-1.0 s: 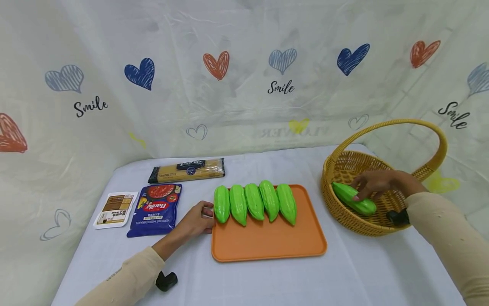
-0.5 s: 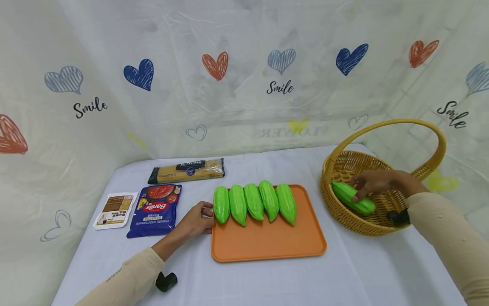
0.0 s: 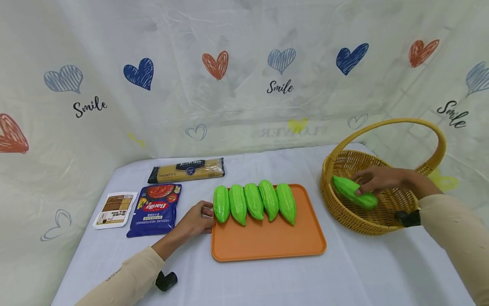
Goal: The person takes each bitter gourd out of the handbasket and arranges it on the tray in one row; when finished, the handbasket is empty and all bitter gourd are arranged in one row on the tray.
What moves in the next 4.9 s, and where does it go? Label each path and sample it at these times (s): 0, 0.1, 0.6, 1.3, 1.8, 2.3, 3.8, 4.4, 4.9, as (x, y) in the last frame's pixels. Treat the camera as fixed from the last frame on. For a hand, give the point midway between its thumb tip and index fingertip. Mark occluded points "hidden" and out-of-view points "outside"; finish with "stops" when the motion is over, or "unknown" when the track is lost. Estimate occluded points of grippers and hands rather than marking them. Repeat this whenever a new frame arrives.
green bitter gourd: (355, 192) (355, 190) (359, 188) (363, 188) (364, 191) (354, 194) (321, 203) (310, 202) (305, 201)
right hand: (360, 187) (361, 186) (364, 183) (373, 185) (374, 184) (366, 187) (320, 187) (309, 187) (304, 186)

